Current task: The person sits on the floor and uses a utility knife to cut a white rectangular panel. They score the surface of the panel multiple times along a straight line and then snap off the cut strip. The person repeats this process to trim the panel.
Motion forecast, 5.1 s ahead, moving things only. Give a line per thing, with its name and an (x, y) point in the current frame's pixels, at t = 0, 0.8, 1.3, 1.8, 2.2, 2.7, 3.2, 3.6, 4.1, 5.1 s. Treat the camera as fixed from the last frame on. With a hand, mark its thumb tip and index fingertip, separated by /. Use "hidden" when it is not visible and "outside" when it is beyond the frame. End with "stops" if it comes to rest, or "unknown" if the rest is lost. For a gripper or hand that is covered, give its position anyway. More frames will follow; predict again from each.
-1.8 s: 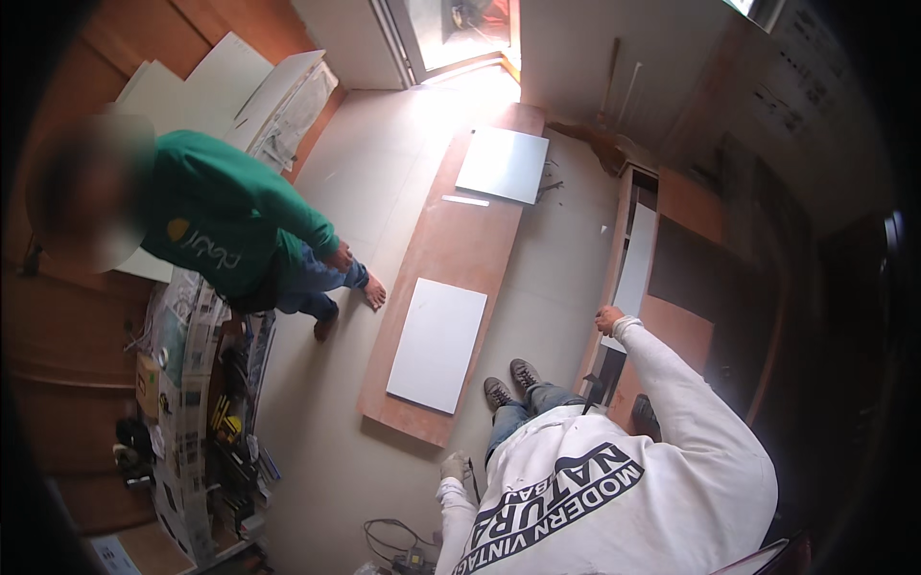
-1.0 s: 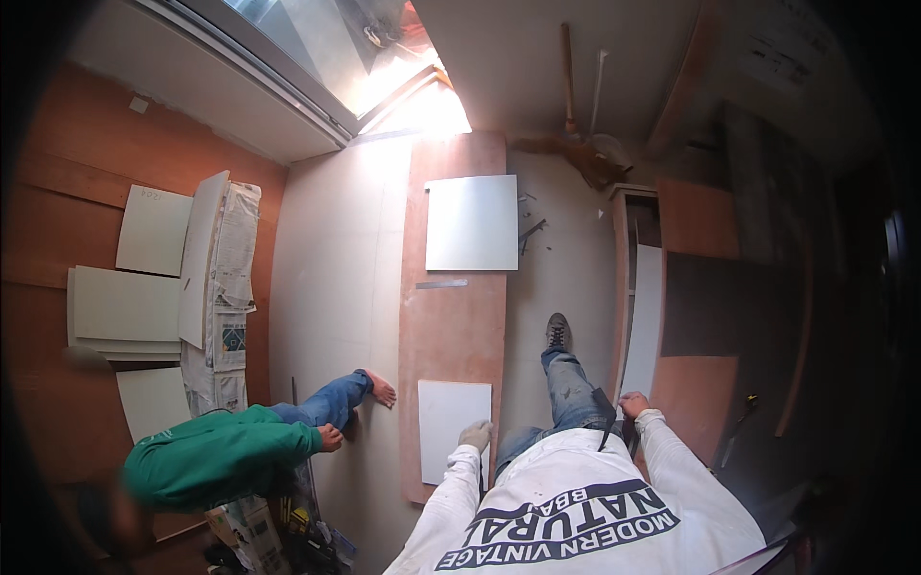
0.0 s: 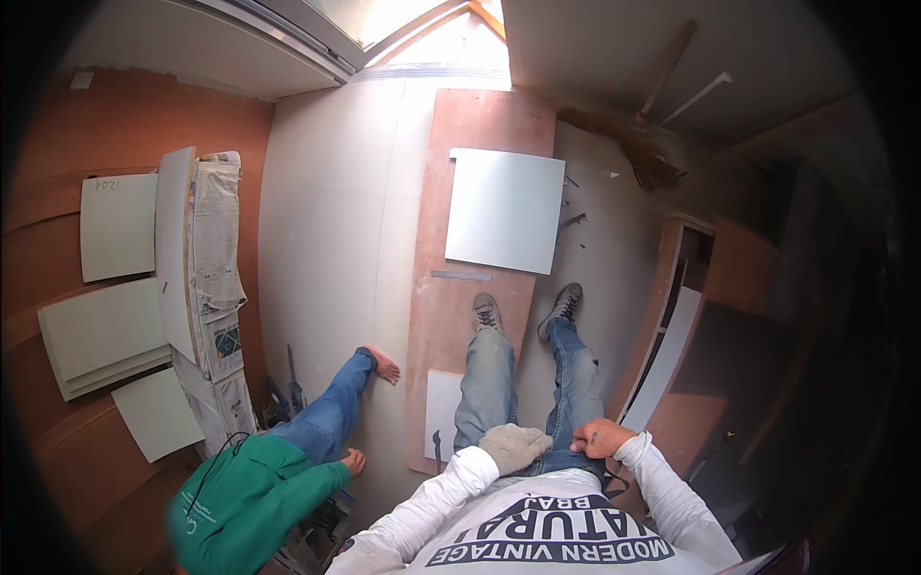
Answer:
steel ruler: (460, 276) (474, 279) (487, 284) (487, 284) (515, 273) (579, 249) (604, 235) (501, 217) (558, 238) (550, 226)
left hand: (548, 438)/(543, 431) (471, 237)/(459, 218) (463, 232)/(457, 211) (483, 249)/(475, 230) (478, 213)/(462, 197) (465, 256)/(452, 241) (465, 209)/(462, 197) (520, 223)/(530, 222) (537, 228)/(536, 224) (538, 211)/(549, 195)
right hand: (573, 447)/(578, 444) (484, 292)/(484, 288) (524, 307)/(525, 301) (526, 320)/(524, 316) (561, 342)/(559, 341) (607, 306)/(613, 304) (580, 269)/(582, 263) (539, 254)/(546, 239) (563, 274)/(567, 267) (542, 243)/(538, 237)

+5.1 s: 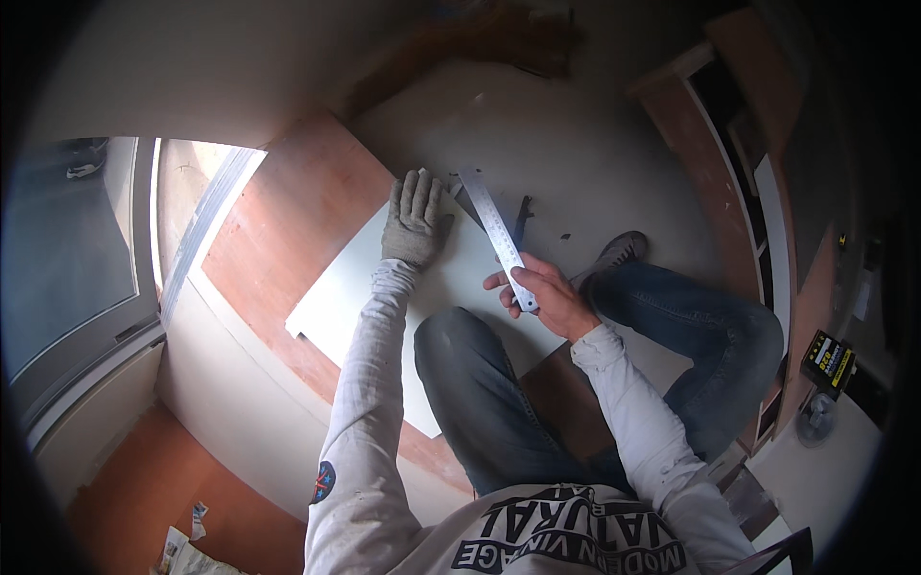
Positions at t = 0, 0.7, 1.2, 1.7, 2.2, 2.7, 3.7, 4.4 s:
left hand: (449, 220)/(436, 181) (445, 218)/(434, 184) (443, 218)/(434, 184) (444, 220)/(439, 185) (454, 227)/(465, 194) (458, 226)/(466, 201) stops
right hand: (515, 271)/(497, 267) (521, 297)/(526, 265) (509, 303)/(515, 274) (504, 289)/(507, 273) (508, 283)/(508, 274) (519, 273)/(517, 267) (507, 280)/(505, 272) (505, 284)/(506, 277)

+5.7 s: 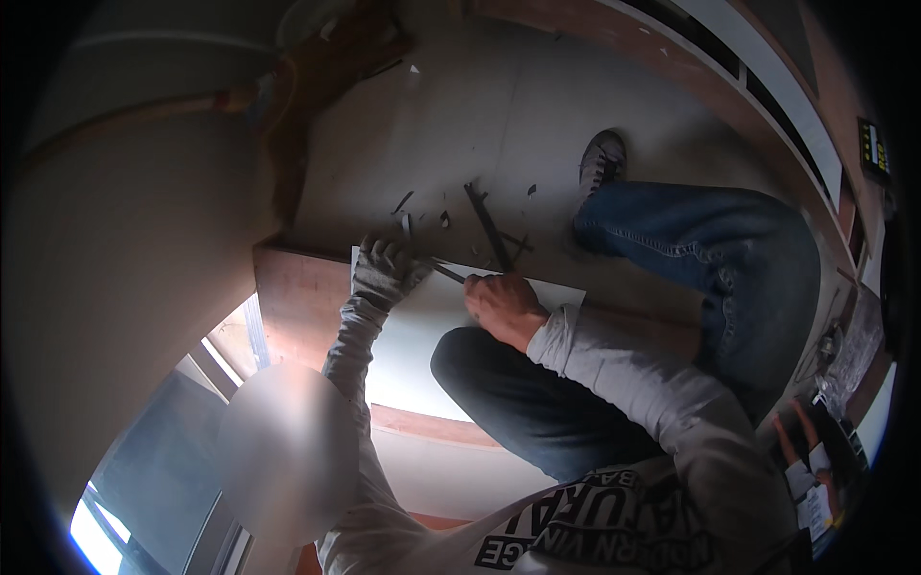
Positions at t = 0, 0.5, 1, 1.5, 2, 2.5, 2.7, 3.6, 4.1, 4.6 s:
steel ruler: (449, 273) (446, 280) (459, 271) (465, 275) (481, 277) (494, 274) (497, 281) (516, 275) (504, 279) (514, 282)
left hand: (426, 271)/(412, 251) (421, 280)/(423, 254) (416, 275)/(417, 259) (421, 272)/(420, 267) (439, 273)/(434, 273) (456, 272)/(448, 266) (462, 277)/(454, 273) (481, 275)/(469, 271) (470, 284)/(460, 266) (486, 287)/(482, 264)
right hand: (482, 299)/(484, 297) (476, 319)/(481, 315) (499, 294)/(501, 293) (506, 299)/(508, 298) (517, 304)/(519, 302) (530, 295)/(532, 293) (536, 303)/(536, 299) (551, 300)/(553, 295) (535, 308)/(537, 305) (553, 311)/(555, 307)

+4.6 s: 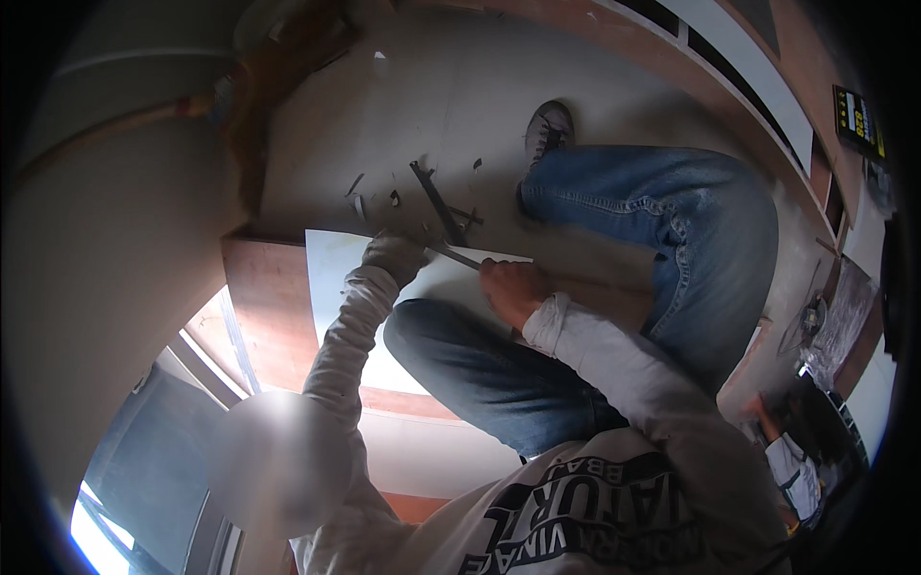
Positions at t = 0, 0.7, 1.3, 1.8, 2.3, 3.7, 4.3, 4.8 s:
steel ruler: (455, 256) (473, 253) (484, 259) (494, 262) (496, 258) (512, 262) (515, 265) (519, 270)
left hand: (429, 263)/(425, 241) (436, 260)/(429, 251) (449, 260)/(441, 251) (462, 257)/(456, 250) (464, 267)/(457, 254) (481, 264)/(468, 258) (484, 263)/(474, 256) (482, 262)/(475, 257)
right hand: (495, 283)/(497, 279) (506, 271)/(507, 267) (518, 279)/(519, 275) (530, 282)/(530, 277) (528, 280)/(529, 276) (544, 285)/(540, 277) (545, 282)/(545, 279) (548, 289)/(549, 286)

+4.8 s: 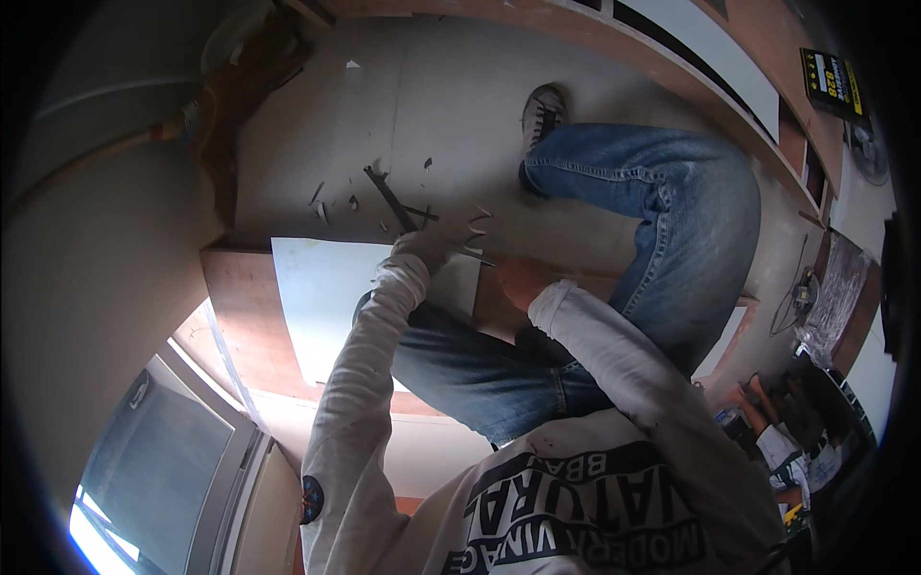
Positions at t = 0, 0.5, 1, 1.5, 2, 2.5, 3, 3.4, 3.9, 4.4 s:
steel ruler: (475, 259) (477, 257) (485, 258) (482, 262) (452, 215) (440, 265) (436, 265) (404, 274) (381, 267) (371, 273)
right hand: (503, 275)/(505, 273) (501, 272)/(502, 266) (507, 266)/(506, 260) (505, 270)/(505, 268) (494, 227)/(501, 239) (473, 239)/(480, 247) (466, 243)/(471, 248) (435, 245)/(439, 251) (417, 248)/(415, 250) (399, 247)/(405, 256)

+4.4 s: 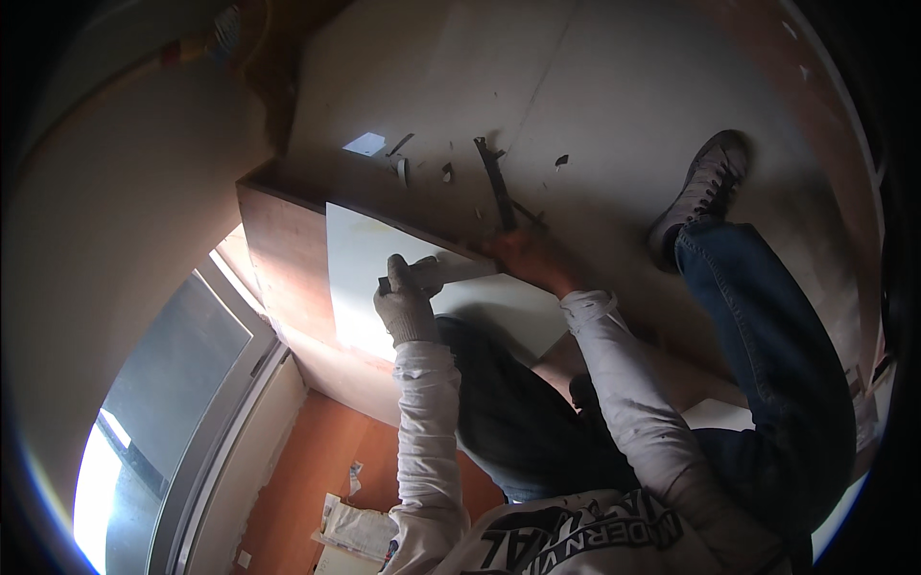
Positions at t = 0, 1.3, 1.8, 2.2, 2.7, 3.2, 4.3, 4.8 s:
steel ruler: (446, 272) (415, 259) (420, 267) (419, 266) (420, 264) (418, 264) (422, 261) (408, 268)
left hand: (393, 258)/(421, 264) (356, 245)/(394, 248) (375, 263)/(407, 256) (376, 259)/(409, 253) (376, 256)/(409, 251) (374, 257)/(409, 251) (380, 254)/(414, 250) (351, 268)/(388, 260)
right hand: (488, 247)/(491, 253) (444, 209)/(436, 208) (406, 224)/(410, 217) (402, 224)/(409, 224) (405, 223)/(399, 213) (400, 209)/(405, 213) (409, 222)/(415, 215) (440, 222)/(457, 224)

